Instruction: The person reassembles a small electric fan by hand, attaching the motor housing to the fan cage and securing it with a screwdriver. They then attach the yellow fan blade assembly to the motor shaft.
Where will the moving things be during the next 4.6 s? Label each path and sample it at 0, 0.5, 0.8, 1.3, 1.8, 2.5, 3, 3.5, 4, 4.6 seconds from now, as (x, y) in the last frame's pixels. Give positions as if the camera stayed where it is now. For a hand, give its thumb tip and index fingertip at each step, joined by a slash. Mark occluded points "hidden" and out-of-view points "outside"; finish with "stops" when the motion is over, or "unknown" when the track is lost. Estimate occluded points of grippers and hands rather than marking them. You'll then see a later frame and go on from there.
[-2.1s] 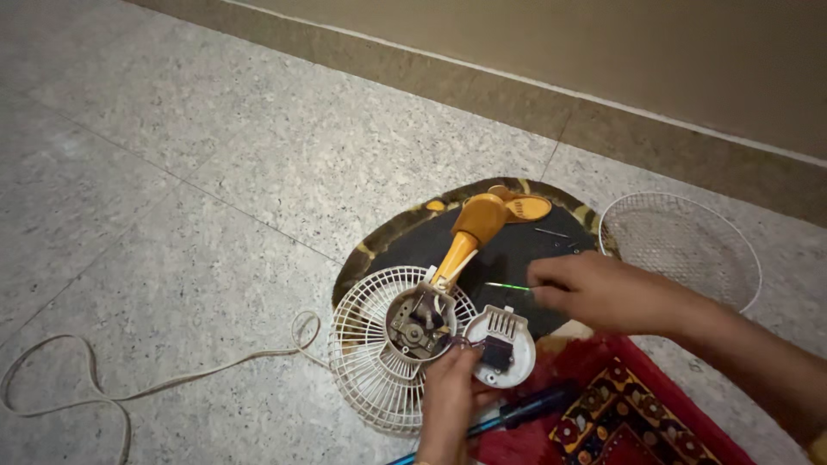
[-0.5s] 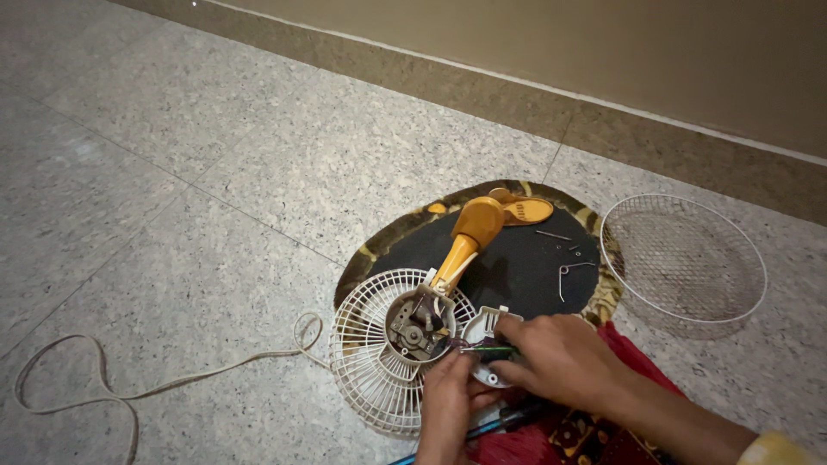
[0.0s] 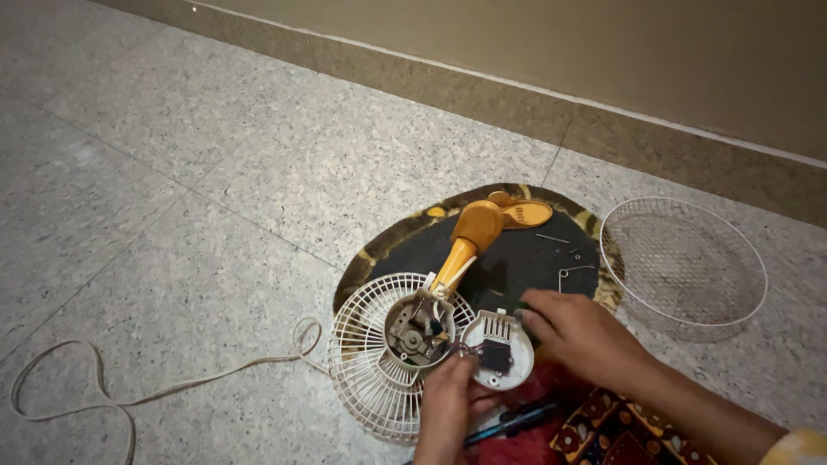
green-handled screwdriver: (519, 305) (545, 304) (545, 315) (540, 315) (546, 319) (536, 322) (590, 279) hidden hidden hidden
right hand: (523, 316)/(523, 309) (547, 317)/(552, 314) (554, 334)/(554, 322) (545, 334)/(540, 308) (528, 327)/(537, 322) (535, 352)/(510, 315) (548, 318)/(539, 277) (572, 296)/(567, 253) (540, 335)/(522, 286) (560, 340)/(533, 284)

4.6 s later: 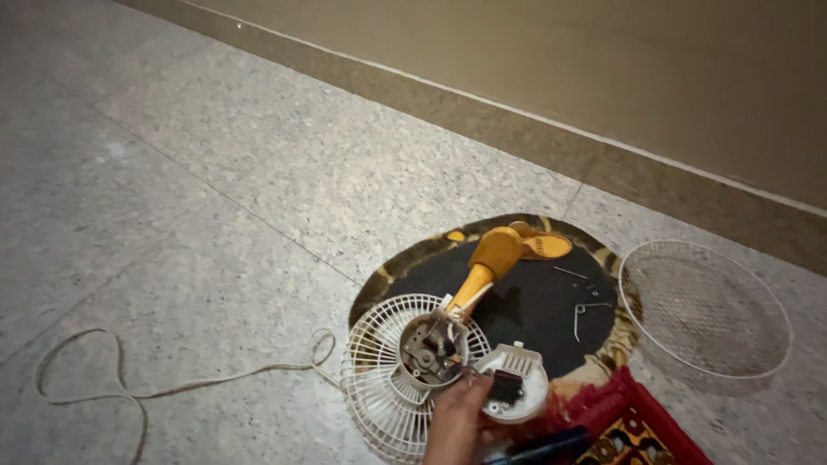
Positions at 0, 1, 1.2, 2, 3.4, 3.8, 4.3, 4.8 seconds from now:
green-handled screwdriver: hidden (528, 304) (493, 297) (476, 284) (488, 297) (514, 327) (520, 328) (513, 321)
white motor cover with knob: (512, 385) (482, 350) (459, 346) (439, 332) (453, 328) (488, 344) (499, 338) (490, 331)
left hand: (485, 375)/(502, 374) (443, 362)/(466, 389) (425, 344)/(432, 359) (416, 346)/(417, 335) (441, 330)/(439, 321) (468, 342)/(486, 323) (464, 369)/(467, 341) (465, 352)/(462, 346)
right hand: (573, 372)/(548, 313) (509, 342)/(486, 321) (478, 329)/(458, 306) (454, 306)/(451, 281) (468, 311)/(461, 279) (493, 377)/(467, 279) (503, 380)/(478, 289) (494, 370)/(479, 290)

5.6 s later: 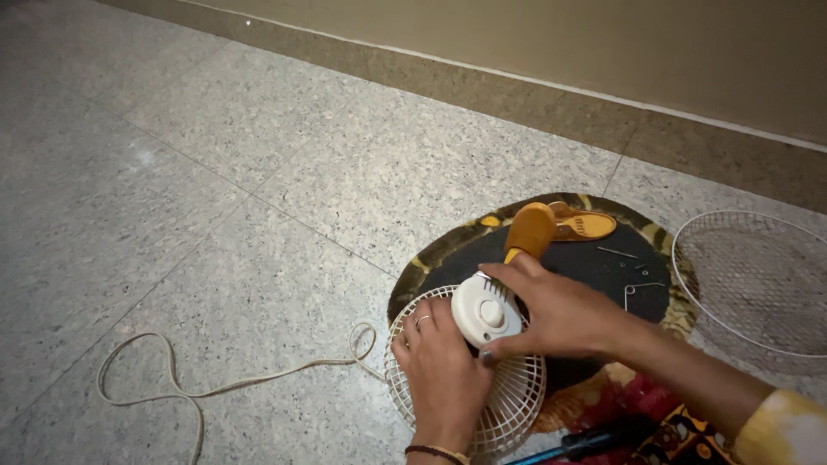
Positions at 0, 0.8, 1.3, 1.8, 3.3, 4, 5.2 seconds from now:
green-handled screwdriver: hidden (490, 288) (487, 289) (485, 294) (528, 296) (526, 315) (527, 314)
white motor cover with knob: (487, 311) (477, 315) (476, 318) (474, 324) (483, 326) (490, 330) (493, 344)
white fan body with yellow stand: (478, 338) (478, 340) (478, 338) (477, 339) (480, 339) (481, 340) (486, 354)
left hand: (497, 348)/(449, 299) (492, 357)/(439, 305) (482, 358)/(438, 307) (481, 366)/(435, 312) (511, 348)/(460, 287) (510, 354)/(468, 294) (492, 331)/(466, 310)
right hand: (486, 359)/(485, 262) (479, 357)/(480, 274) (482, 360)/(478, 275) (483, 372)/(476, 281) (521, 339)/(514, 292) (522, 338)/(505, 303) (517, 337)/(510, 312)

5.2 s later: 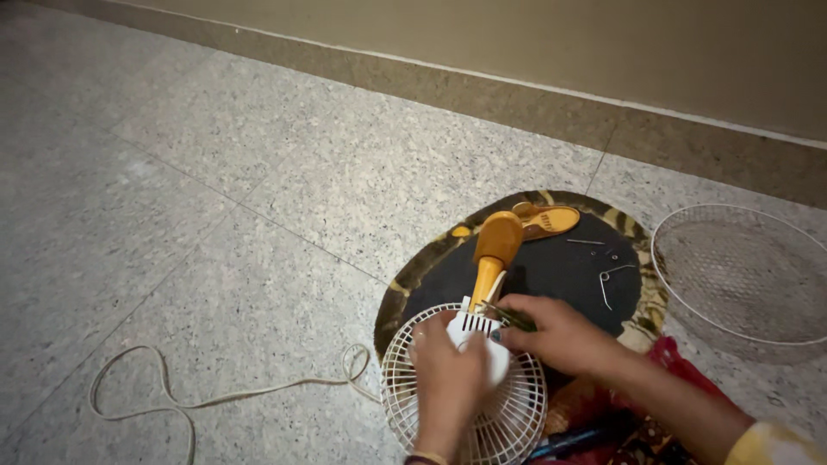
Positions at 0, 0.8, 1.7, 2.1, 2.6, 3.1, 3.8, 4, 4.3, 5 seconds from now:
green-handled screwdriver: (512, 316) (506, 317) (496, 320) (496, 334) (493, 332) (494, 327) (506, 337) (508, 335) (506, 334) (480, 350)
white motor cover with knob: (478, 349) (473, 356) (467, 352) (469, 355) (463, 354) (469, 354) (470, 353) (471, 354) (468, 351) (459, 356)
white fan body with yellow stand: (472, 359) (470, 369) (466, 369) (465, 370) (463, 375) (466, 376) (468, 376) (469, 377) (467, 375) (461, 384)
left hand: (476, 336)/(450, 316) (455, 313)/(455, 313) (448, 310)/(458, 315) (454, 311)/(459, 315) (446, 314)/(460, 313) (462, 320)/(464, 318) (450, 314)/(466, 309) (448, 333)/(461, 312) (438, 354)/(446, 328) (438, 363)/(429, 342)
right hand: (502, 340)/(495, 315) (495, 337)/(486, 316) (486, 336)/(482, 322) (487, 354)/(482, 319) (484, 388)/(474, 315) (496, 390)/(481, 317) (488, 375)/(480, 320) (493, 375)/(480, 319) (489, 370)/(477, 317) (468, 413)/(454, 310)

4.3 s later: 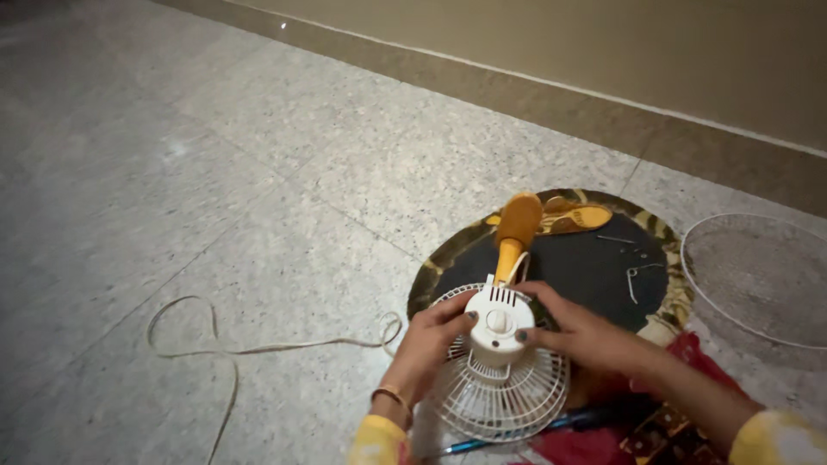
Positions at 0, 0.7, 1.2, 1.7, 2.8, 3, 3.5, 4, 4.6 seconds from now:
green-handled screwdriver: (538, 307) (513, 317) (499, 305) (535, 287) (558, 303) (559, 297) (568, 302) stops
white motor cover with knob: (499, 320) (491, 323) (496, 324) (515, 312) (514, 321) (521, 318) (547, 321) (552, 312) (546, 307)
white fan body with yellow stand: (496, 342) (490, 348) (501, 350) (517, 335) (514, 340) (513, 332) (514, 322) (515, 306) (512, 300)
left hand: (471, 320)/(479, 299) (470, 328)/(462, 310) (477, 333)/(466, 324) (489, 329)/(465, 309) (492, 284)/(482, 283) (495, 278)/(475, 274) (480, 271)/(469, 266) (514, 262)/(501, 248) (483, 264)/(488, 255)
right hand: (519, 338)/(510, 291) (497, 370)/(491, 280) (496, 370)/(489, 282) (527, 343)/(510, 273) (548, 342)/(512, 279) (548, 338)/(511, 273) (554, 362)/(545, 273) (540, 340)/(559, 245) (535, 340)/(544, 254)

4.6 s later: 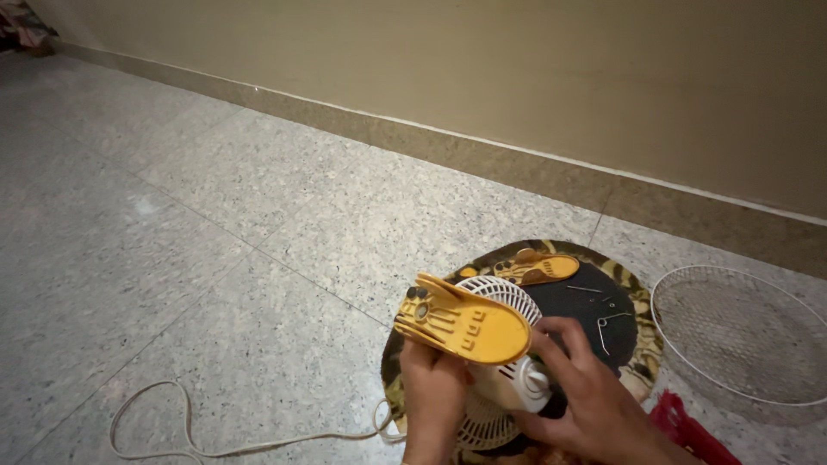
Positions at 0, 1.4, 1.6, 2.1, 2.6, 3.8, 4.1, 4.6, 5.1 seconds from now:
green-handled screwdriver: (543, 380) (546, 381) (545, 381) (541, 385) (537, 383) (513, 347) (509, 346) hidden hidden
white motor cover with knob: (523, 382) (526, 386) (526, 384) (521, 388) (517, 383) (493, 372) (487, 376) (480, 376) (489, 385)
white fan body with yellow stand: (488, 375) (490, 382) (488, 382) (486, 383) (483, 383) (481, 384) (482, 394) stops
left hand: (457, 336)/(462, 326) (456, 339)/(462, 323) (451, 342)/(457, 328) (446, 339)/(451, 324) (445, 343)/(447, 327) (417, 314)/(424, 310) (420, 312)/(423, 326) (452, 364)/(418, 348) (485, 339)/(481, 342)
right hand: (514, 419)/(517, 326) (511, 423)/(530, 332) (514, 425)/(528, 331) (511, 427)/(522, 339) (506, 427)/(522, 333) (489, 393)/(472, 330) (481, 388)/(483, 340) (471, 389)/(480, 340) (509, 339)/(493, 344)

